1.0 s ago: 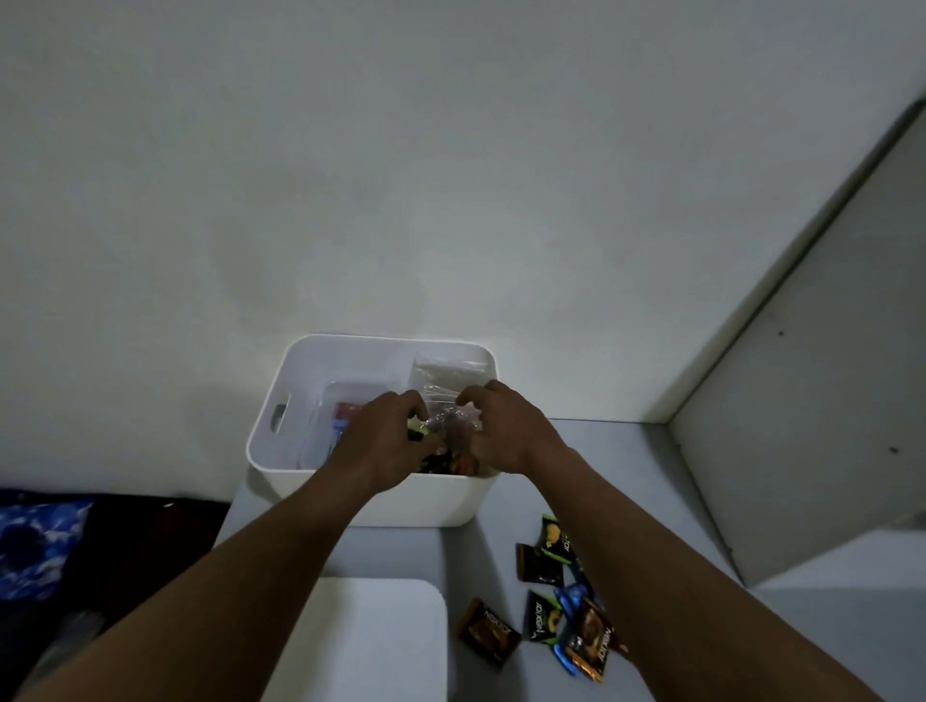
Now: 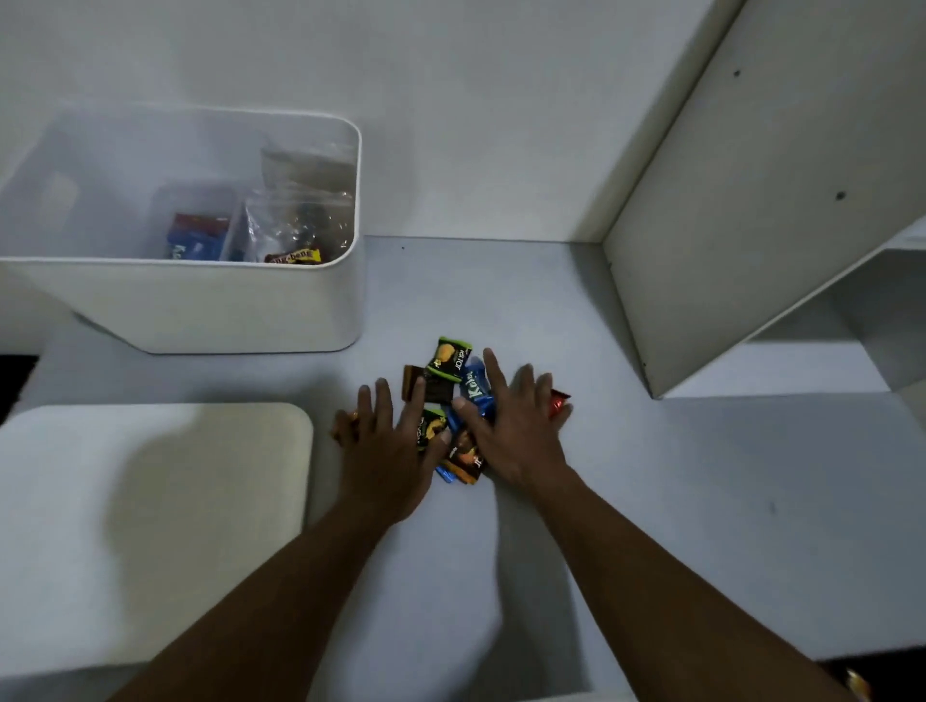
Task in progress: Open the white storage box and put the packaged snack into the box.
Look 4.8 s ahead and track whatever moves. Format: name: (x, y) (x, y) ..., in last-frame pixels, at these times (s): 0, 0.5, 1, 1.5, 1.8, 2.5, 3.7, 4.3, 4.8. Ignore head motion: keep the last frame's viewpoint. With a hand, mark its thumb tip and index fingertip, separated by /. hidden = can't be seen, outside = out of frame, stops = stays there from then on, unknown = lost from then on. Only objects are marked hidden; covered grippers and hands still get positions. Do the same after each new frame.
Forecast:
bunch of dark snack packets: (422, 410) (424, 400) (418, 357) (178, 114) (159, 125) (317, 248) stops
bunch of green-black and blue snack packets: (462, 371) (464, 376) (480, 350) (276, 144) (209, 184) (261, 230) (261, 230) (261, 230) hidden
brown and blue snack packet pair: (460, 462) (460, 462) (460, 462) (460, 462) (460, 462) (460, 462) (451, 428) (208, 166) (245, 230)
red snack packet: (557, 402) (557, 402) (557, 402) (557, 402) (557, 402) (557, 402) (522, 459) (336, 152) (328, 206)
left hand: (446, 432)/(414, 379) (422, 419)/(414, 388) (418, 366)/(406, 355) (142, 96)/(129, 87) (110, 94)/(102, 99) (254, 219)/(235, 202) (445, 456)/(435, 443) (184, 164)/(165, 139) (170, 193)/(164, 157)
right hand: (459, 398)/(491, 349) (460, 387)/(470, 368) (480, 351)/(487, 353) (270, 113)/(289, 129) (201, 152)/(221, 172) (361, 223)/(370, 204) (515, 466)/(525, 449) (300, 147)/(331, 135) (251, 170)/(283, 155)

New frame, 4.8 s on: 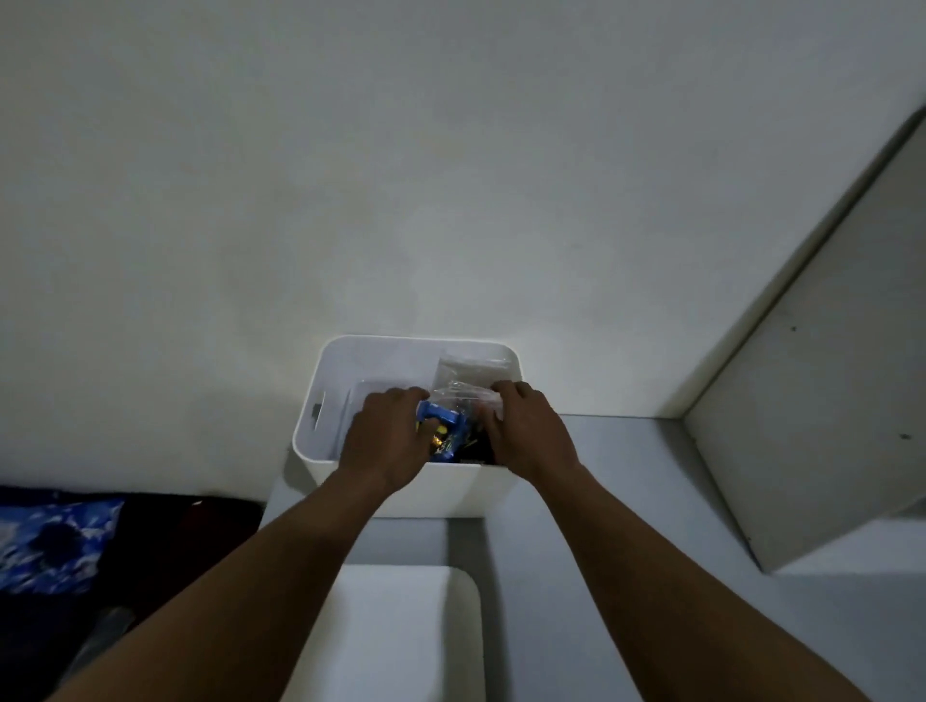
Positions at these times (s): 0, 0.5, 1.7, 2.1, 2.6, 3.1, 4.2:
white box lid: (388, 640) (388, 640) (342, 695) (369, 647) (425, 458) (420, 398) (416, 405)
red snack packet: (523, 423) (504, 446) (504, 446) hidden hidden hidden hidden
left hand: (434, 421)/(424, 394) (310, 585)/(293, 540) outside/(213, 666) (234, 676)/(193, 618) (304, 484)/(274, 435) (354, 399)/(296, 363) (357, 393)/(334, 358)
right hand: (483, 405)/(493, 388) (441, 529)/(479, 476) (458, 697)/(477, 683) (521, 652)/(550, 646) (554, 466)/(591, 470) (502, 408)/(532, 404) (472, 396)/(504, 369)

